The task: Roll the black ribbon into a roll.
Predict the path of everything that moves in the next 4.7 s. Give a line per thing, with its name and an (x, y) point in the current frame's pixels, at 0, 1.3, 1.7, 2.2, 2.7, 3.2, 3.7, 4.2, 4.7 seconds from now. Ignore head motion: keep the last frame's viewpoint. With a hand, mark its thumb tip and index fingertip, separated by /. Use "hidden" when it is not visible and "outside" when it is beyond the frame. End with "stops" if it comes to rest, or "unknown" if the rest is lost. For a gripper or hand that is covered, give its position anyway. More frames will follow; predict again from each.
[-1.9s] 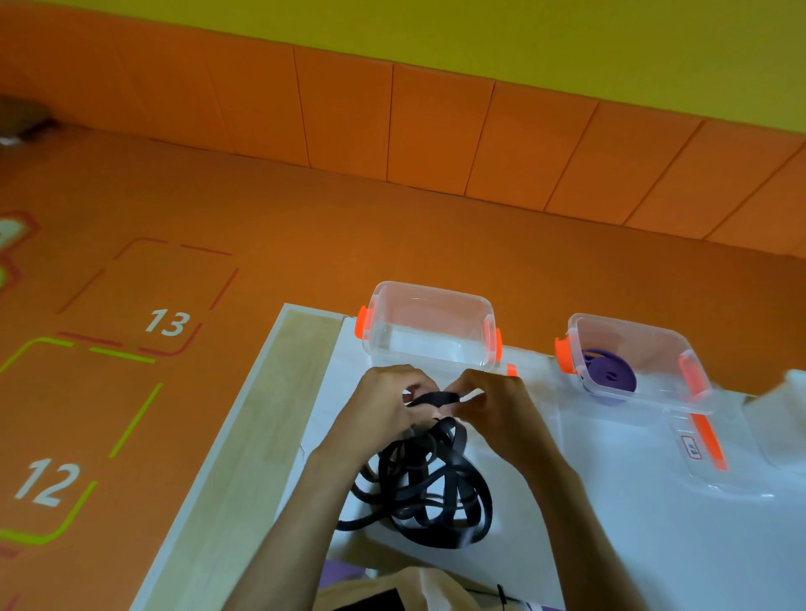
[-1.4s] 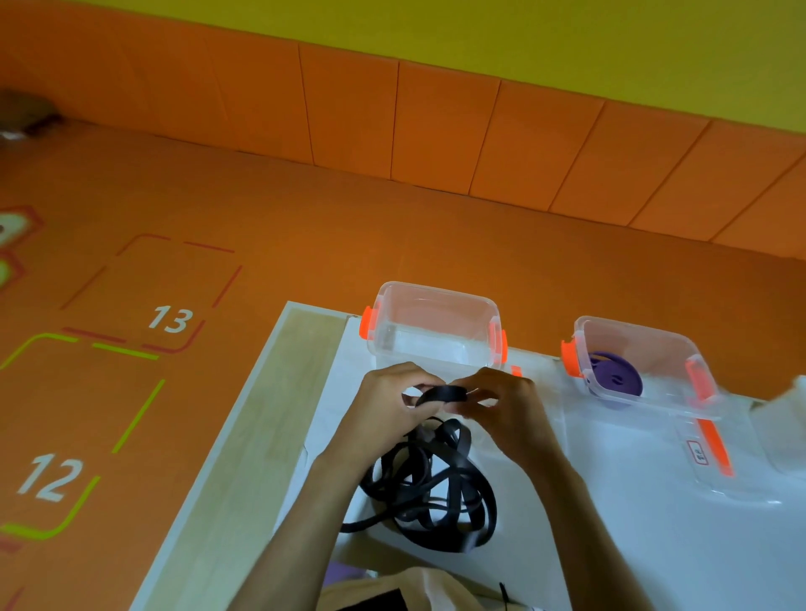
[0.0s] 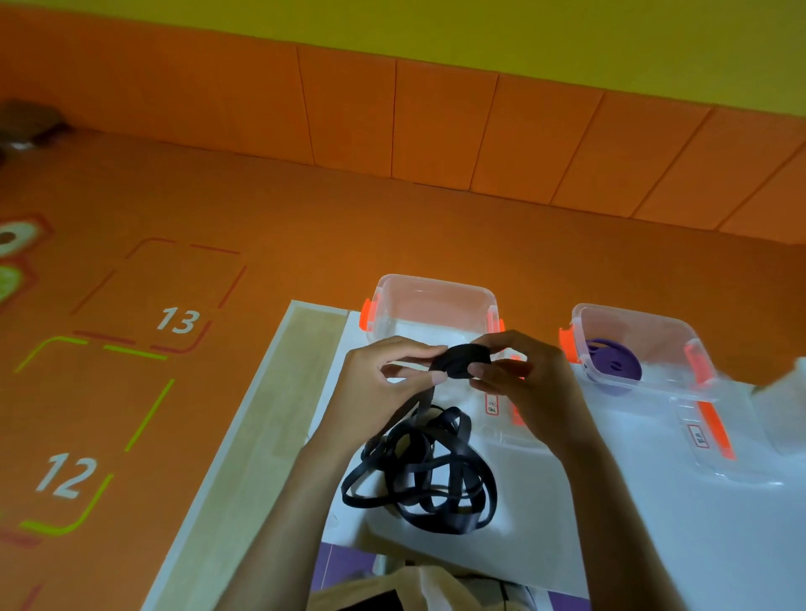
narrow black ribbon: (458, 362) (492, 296) (484, 304) (426, 337) (423, 331) (442, 297) (462, 307) (467, 329) (458, 339)
left hand: (441, 372)/(443, 345) (488, 291)/(491, 263) (476, 303)/(474, 275) (419, 345)/(414, 324) (414, 332)/(422, 302) (437, 286)/(440, 264) (450, 306)/(457, 273) (459, 317)/(458, 305) (445, 332)/(452, 314)
right hand: (471, 367)/(474, 350) (499, 304)/(504, 299) (490, 313)/(502, 299) (432, 349)/(438, 331) (438, 346)/(443, 315) (440, 310)/(447, 286) (467, 319)/(480, 292) (462, 342)/(472, 324) (465, 353)/(470, 341)

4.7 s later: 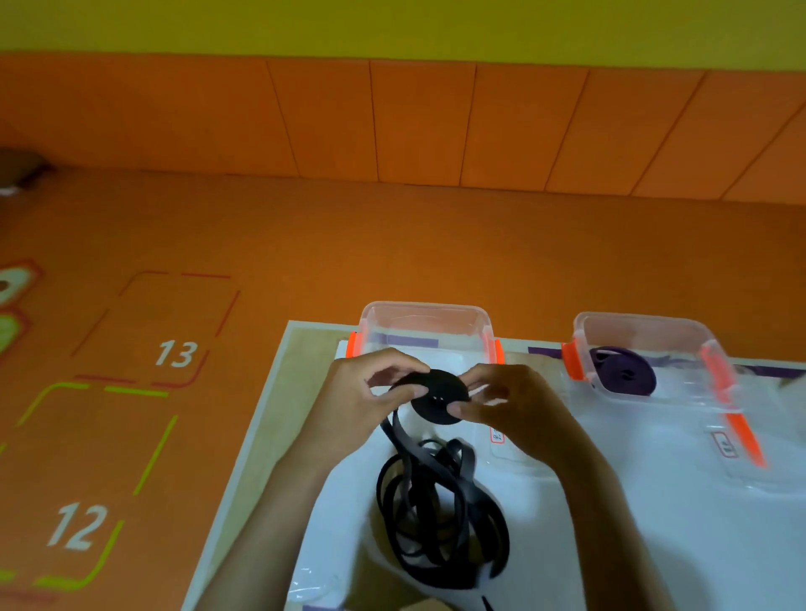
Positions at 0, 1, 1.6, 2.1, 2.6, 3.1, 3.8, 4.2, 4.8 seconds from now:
narrow black ribbon: (437, 396) (445, 409) (453, 392) (465, 394) (460, 418) (455, 407) (453, 404) (444, 415) (455, 414)
left hand: (422, 388)/(427, 368) (433, 403)/(443, 370) (435, 394)/(435, 362) (435, 405)/(437, 381) (436, 417)/(423, 411) (430, 412)/(431, 394) (420, 408)/(429, 381) (419, 411)/(428, 377) (429, 411)/(424, 387)
right hand: (447, 410)/(450, 397) (453, 407)/(453, 388) (478, 399)/(485, 392) (483, 403)/(484, 393) (478, 432)/(481, 419) (471, 406)/(474, 395) (469, 413)/(475, 404) (458, 423)/(464, 408) (462, 432)/(482, 409)

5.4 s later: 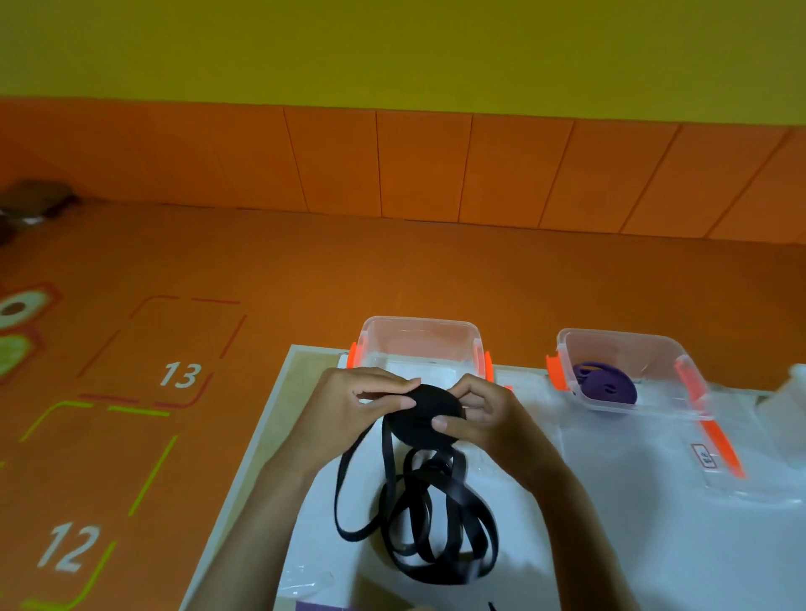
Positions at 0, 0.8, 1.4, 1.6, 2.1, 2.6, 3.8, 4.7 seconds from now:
narrow black ribbon: (426, 416) (427, 388) (431, 395) (435, 394) (481, 373) (482, 385) (519, 477) (453, 417)
left hand: (414, 398)/(421, 373) (414, 397)/(413, 376) (421, 387)/(415, 358) (430, 380)/(419, 367) (416, 415)/(413, 391) (414, 421)/(397, 414) (383, 508)/(387, 492) (426, 411)/(435, 389)
right hand: (432, 419)/(444, 410) (452, 386)/(454, 381) (447, 380)/(450, 361) (445, 396)/(456, 365) (492, 376)/(514, 344) (497, 392)/(516, 362) (535, 490)/(554, 464) (467, 421)/(461, 391)

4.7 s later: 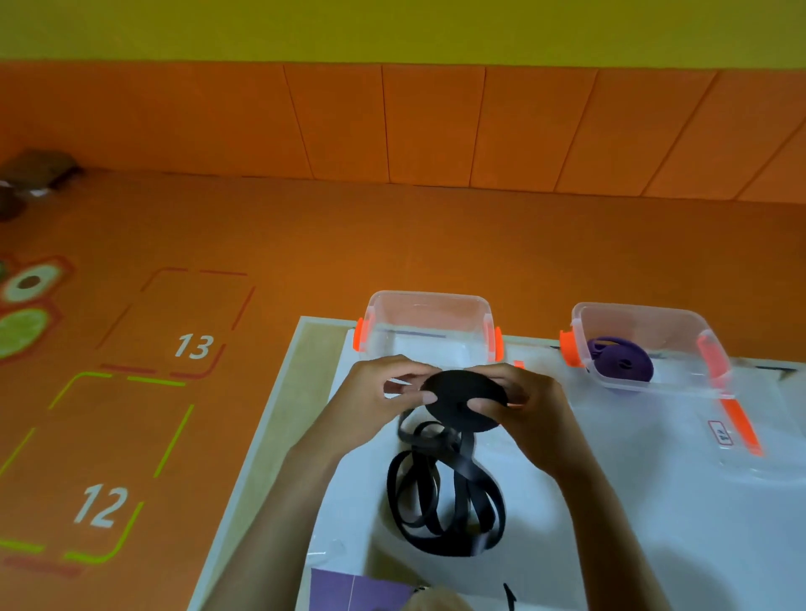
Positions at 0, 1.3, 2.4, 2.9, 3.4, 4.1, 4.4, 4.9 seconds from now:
narrow black ribbon: (461, 399) (433, 398) (457, 422) (465, 421) (449, 416) (475, 400) (466, 387) (418, 413)
left hand: (433, 393)/(442, 371) (415, 378)/(418, 363) (423, 412)/(426, 388) (438, 398)/(428, 395) (436, 384)/(421, 385) (454, 373)/(444, 371) (439, 365)/(430, 356) (383, 396)/(372, 390)
right hand: (475, 402)/(469, 373) (448, 381)/(448, 382) (466, 420)/(470, 397) (469, 400)/(472, 396) (461, 421)/(459, 396) (483, 393)/(480, 384) (473, 385)/(475, 376) (426, 419)/(441, 392)

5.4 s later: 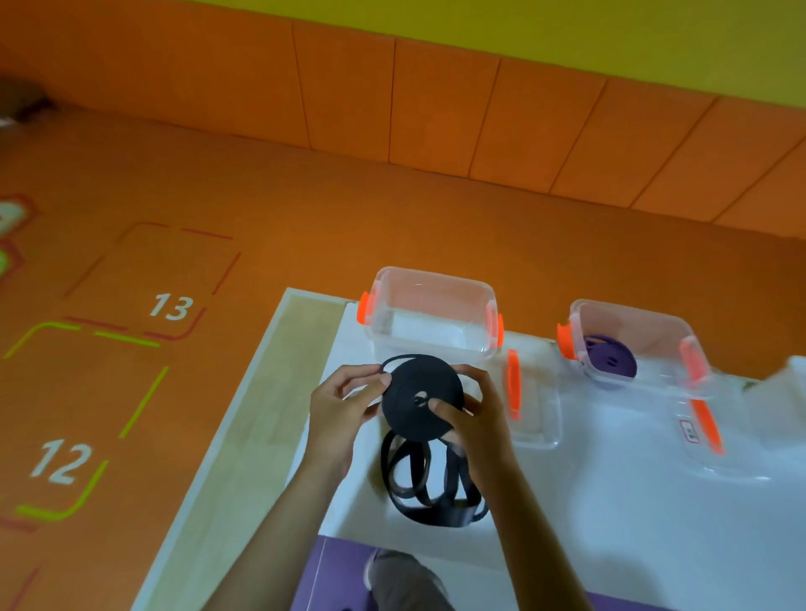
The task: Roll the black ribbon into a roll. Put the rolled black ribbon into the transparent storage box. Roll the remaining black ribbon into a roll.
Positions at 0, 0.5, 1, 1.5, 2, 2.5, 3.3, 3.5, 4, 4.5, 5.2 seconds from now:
narrow black ribbon: (422, 397) (434, 309) (430, 326) stops
wide black ribbon: (431, 480) (431, 480) (431, 480) (431, 480) (431, 480) (427, 468) (439, 455) (448, 455) (448, 455) (452, 452) (452, 450)
left hand: (388, 379)/(382, 371) (410, 297)/(406, 296) (413, 310)/(409, 312) (416, 315)/(407, 318) (420, 302)/(419, 299) (387, 401)/(387, 412) (443, 451)/(433, 466) (473, 444)/(456, 456) (476, 433)/(453, 463) (446, 422)/(439, 419) (452, 417)/(444, 385)
right hand: (430, 406)/(449, 374) (439, 318)/(452, 298) (438, 334)/(450, 324) (444, 335)/(449, 334) (451, 310)/(448, 298) (467, 450)/(467, 436) (461, 490)/(463, 471) (490, 434)/(479, 433) (480, 415)/(478, 393) (491, 403)/(486, 387) (453, 396)/(461, 390)

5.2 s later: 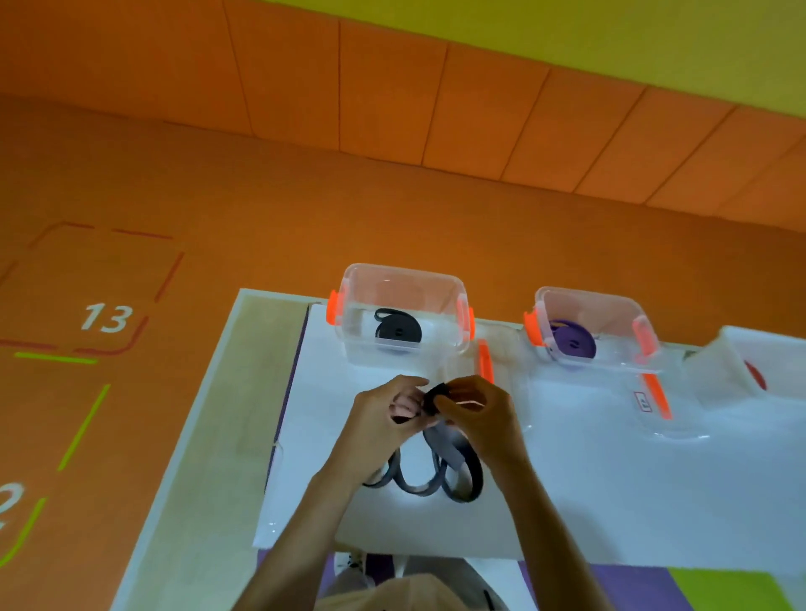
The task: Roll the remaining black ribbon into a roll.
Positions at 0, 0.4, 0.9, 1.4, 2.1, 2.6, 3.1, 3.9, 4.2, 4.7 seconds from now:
wide black ribbon: (435, 447) (437, 430) (427, 410) (450, 408) (421, 402) (399, 411) (405, 408) (409, 380) (410, 368) (416, 348)
left hand: (439, 421)/(428, 389) (453, 395)/(448, 365) (471, 345)/(469, 319) (489, 360)/(485, 331) (439, 368)/(437, 337) (413, 379)/(400, 352) (406, 372)/(405, 347) (413, 333)/(421, 305) (424, 312)/(433, 277) (445, 271)/(452, 238)
right hand: (437, 399)/(445, 393) (454, 374)/(469, 368) (484, 337)/(472, 338) (478, 345)/(481, 347) (449, 352)/(441, 344) (418, 384)/(416, 359) (412, 384)/(427, 360) (430, 338)/(431, 317) (443, 320)/(439, 291) (472, 289)/(468, 252)

